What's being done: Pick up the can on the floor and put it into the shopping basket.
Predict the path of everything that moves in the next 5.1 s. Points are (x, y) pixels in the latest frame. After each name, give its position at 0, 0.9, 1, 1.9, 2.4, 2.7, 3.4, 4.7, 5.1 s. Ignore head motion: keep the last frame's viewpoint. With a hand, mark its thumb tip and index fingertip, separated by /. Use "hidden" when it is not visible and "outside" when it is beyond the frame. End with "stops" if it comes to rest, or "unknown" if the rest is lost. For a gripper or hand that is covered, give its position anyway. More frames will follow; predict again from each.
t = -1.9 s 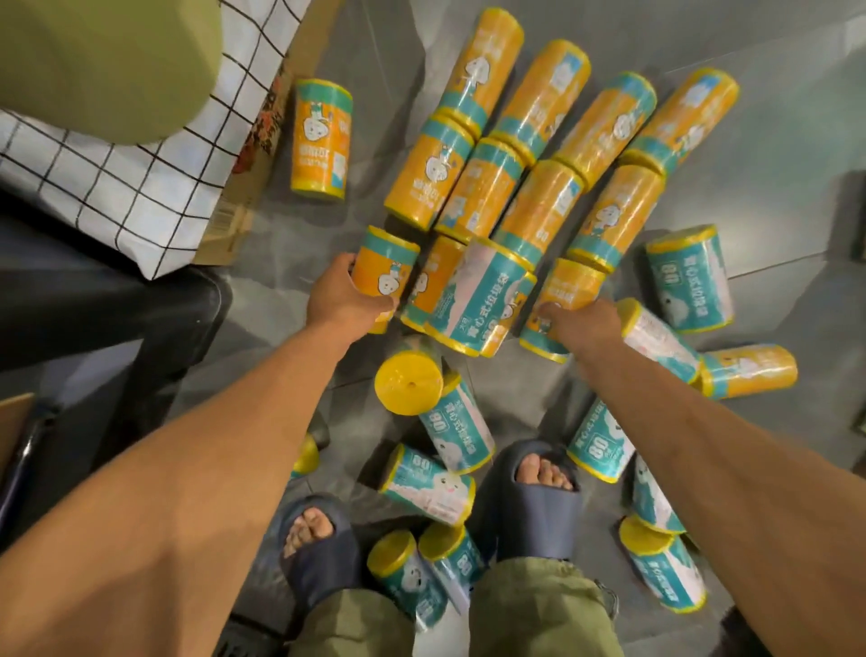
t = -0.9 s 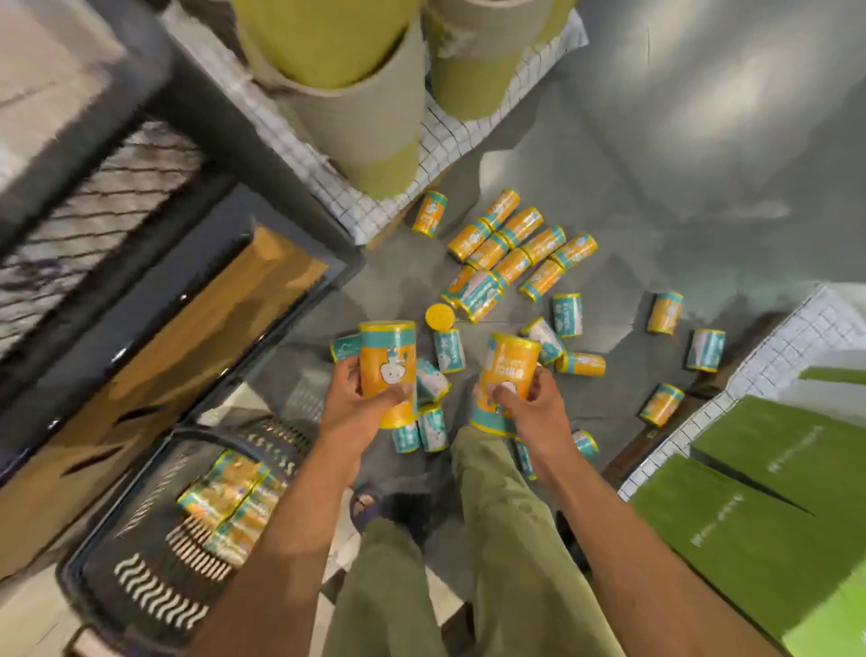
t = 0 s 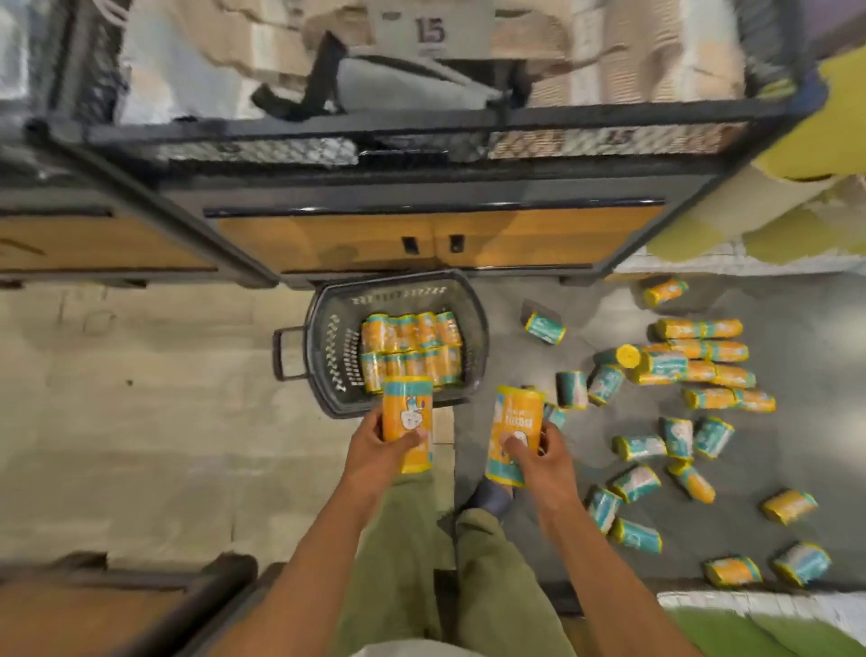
orange can with teal band: (407, 423) (376, 366) (380, 363) (385, 369) (381, 374) stops
orange can with teal band: (514, 435) (408, 358) (408, 357) (404, 372) stops
left hand: (424, 433)/(406, 414) (383, 362)/(371, 364) (389, 364)/(375, 365) (394, 376)/(369, 362) (389, 365)/(370, 366) (382, 371)/(367, 366) (382, 391)/(378, 370) (808, 525)/(809, 495) (738, 507)/(739, 488)
right hand: (507, 440)/(518, 430) (399, 359)/(408, 357) (399, 357)/(409, 357) (401, 374)/(408, 368) (396, 375)/(406, 369) (395, 377)/(404, 370) (432, 402)/(455, 383) (838, 589)/(858, 617) (751, 548)/(766, 569)

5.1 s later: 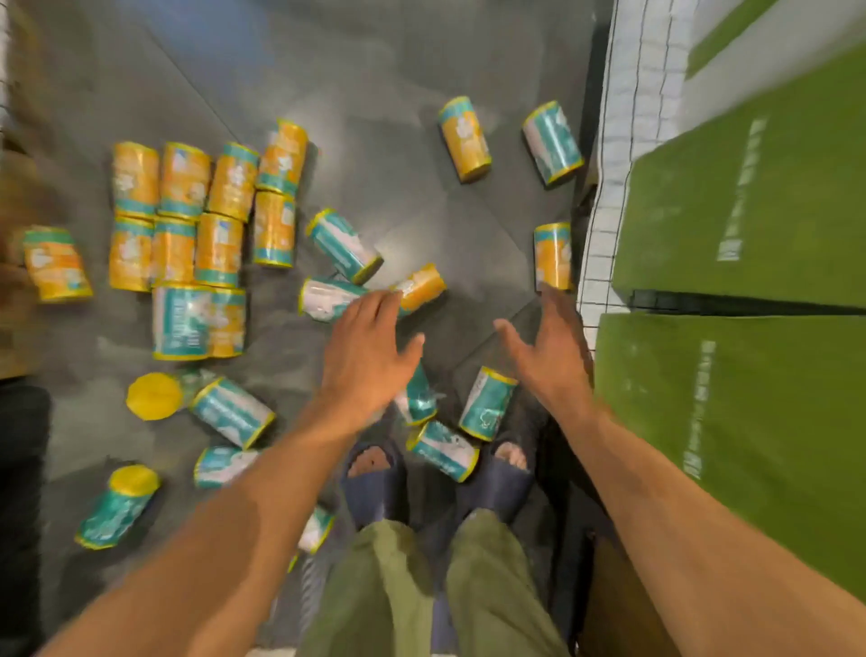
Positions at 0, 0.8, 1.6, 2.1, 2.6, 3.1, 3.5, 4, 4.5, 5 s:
orange can with teal band: (415, 289) (427, 297) outside hidden hidden outside outside outside outside outside
orange can with teal band: (552, 256) (515, 292) outside hidden hidden outside outside outside outside outside
left hand: (420, 337)/(396, 302) (442, 316)/(422, 296) unknown
right hand: (501, 319)/(544, 288) (494, 297)/(526, 291) outside unknown

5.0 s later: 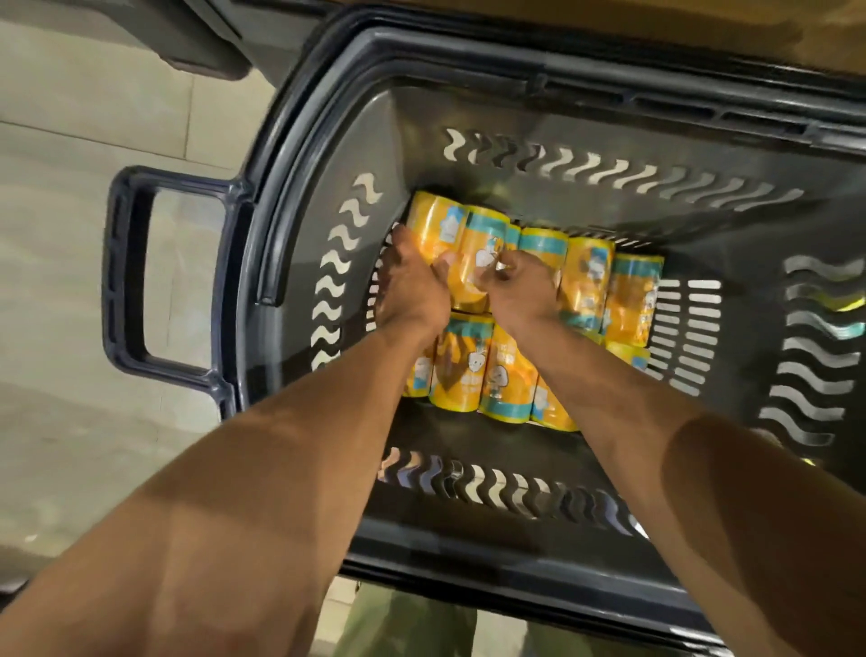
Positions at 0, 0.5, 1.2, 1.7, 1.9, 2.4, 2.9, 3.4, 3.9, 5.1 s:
orange can with teal band: (433, 233) (415, 246) stops
left hand: (442, 252)/(398, 225) (464, 318)/(431, 268) unknown
right hand: (474, 268)/(489, 263) (554, 343)/(592, 295) unknown

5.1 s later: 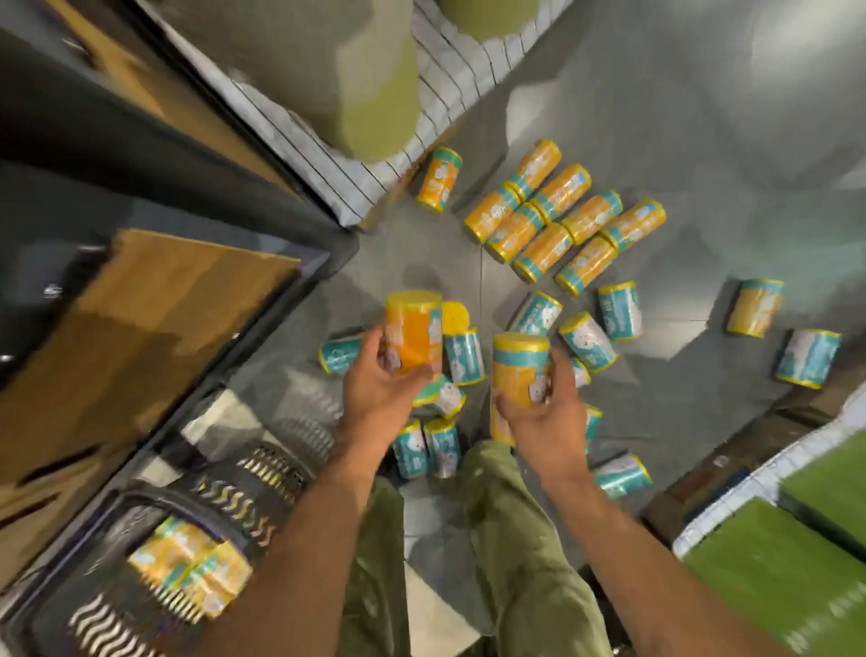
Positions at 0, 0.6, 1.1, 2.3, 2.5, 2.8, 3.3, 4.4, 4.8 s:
orange can with teal band: (414, 341) outside outside (173, 527) (180, 529) (180, 536) stops
orange can with teal band: (520, 386) outside outside (192, 516) stops
left hand: (440, 367)/(410, 340) outside outside (183, 539)/(162, 543) (187, 539)/(158, 541) (184, 551)/(158, 551) (148, 620)/(131, 602) unknown
right hand: (496, 393)/(537, 350) outside outside (171, 528)/(202, 503) (178, 530)/(199, 504) (193, 537)/(209, 512) (162, 596)/(173, 558) unknown

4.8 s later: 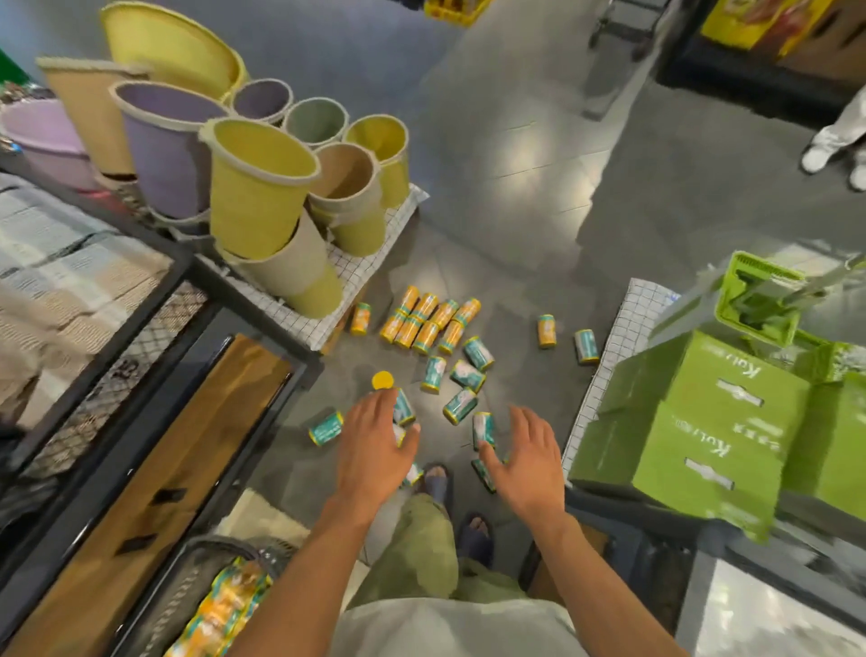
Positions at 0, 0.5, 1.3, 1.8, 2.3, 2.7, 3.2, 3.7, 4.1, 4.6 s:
orange can with teal band: (449, 337) (449, 337) (449, 337) (453, 331) (462, 308) (446, 266) (308, 418) outside outside outside
orange can with teal band: (547, 331) (547, 331) (547, 331) (548, 330) (530, 309) (505, 262) (397, 348) (238, 550) (165, 625) (189, 610)
left hand: (415, 427)/(394, 394) (461, 300)/(444, 285) (474, 309)/(459, 307) (461, 335)/(446, 325) (473, 309)/(458, 307) (454, 261)/(438, 268) (316, 407)/(301, 415) outside outside (170, 648)/outside
right hand: (483, 441)/(512, 413) (532, 304)/(559, 298) (539, 303)/(553, 310) (538, 326)/(551, 323) (522, 308)/(531, 302) (493, 263)/(498, 256) (385, 343)/(391, 330) (217, 563)/(216, 545) (137, 641)/(150, 618) (172, 617)/(184, 598)

